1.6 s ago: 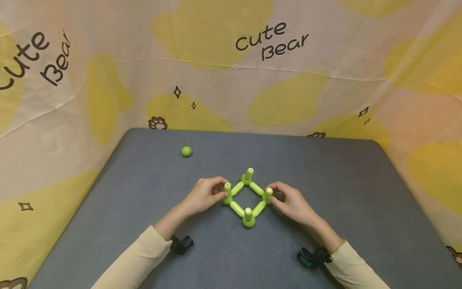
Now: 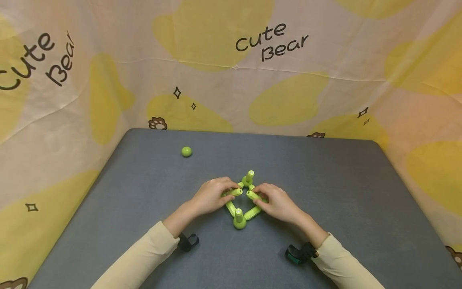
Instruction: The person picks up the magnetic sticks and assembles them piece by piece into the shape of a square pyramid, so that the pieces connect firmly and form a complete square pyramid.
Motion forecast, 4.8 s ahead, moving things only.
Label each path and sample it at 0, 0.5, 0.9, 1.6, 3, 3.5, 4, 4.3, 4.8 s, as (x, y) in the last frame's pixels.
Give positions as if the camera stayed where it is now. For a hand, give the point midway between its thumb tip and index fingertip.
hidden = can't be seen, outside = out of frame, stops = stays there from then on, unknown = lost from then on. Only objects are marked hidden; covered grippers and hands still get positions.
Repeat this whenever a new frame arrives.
left hand: (234, 193) (230, 209) (239, 220) (233, 207) (235, 204) (215, 179) (187, 149) stops
right hand: (250, 198) (255, 180) (246, 177) (247, 186) (245, 187) (253, 194) (252, 205) stops

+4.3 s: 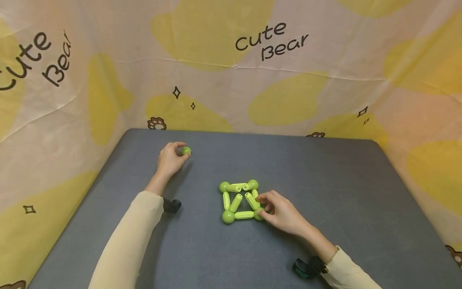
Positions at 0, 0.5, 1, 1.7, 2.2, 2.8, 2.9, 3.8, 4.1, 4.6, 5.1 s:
green magnetic ball: (186, 152) (186, 150) (194, 153) (222, 171) (237, 185) (241, 188) stops
left hand: (184, 149) (185, 149) (192, 151) (221, 172) (236, 186) (240, 190) stops
right hand: (254, 207) (254, 206) (254, 203) (254, 204) (254, 204) (254, 203) (254, 203) (247, 197) stops

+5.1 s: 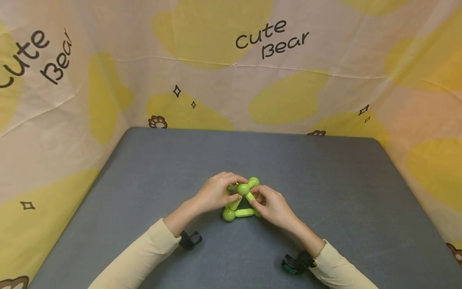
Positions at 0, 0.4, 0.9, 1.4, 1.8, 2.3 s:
green magnetic stick and ball frame: (243, 200) (244, 200) (243, 201) (242, 201) (245, 199) (249, 190)
green magnetic ball: (243, 189) (244, 189) (244, 189) (243, 189) (246, 188) (249, 179)
left hand: (241, 191) (240, 191) (223, 193) (225, 202) (228, 202) (232, 192)
right hand: (248, 199) (249, 198) (258, 195) (257, 200) (258, 200) (261, 192)

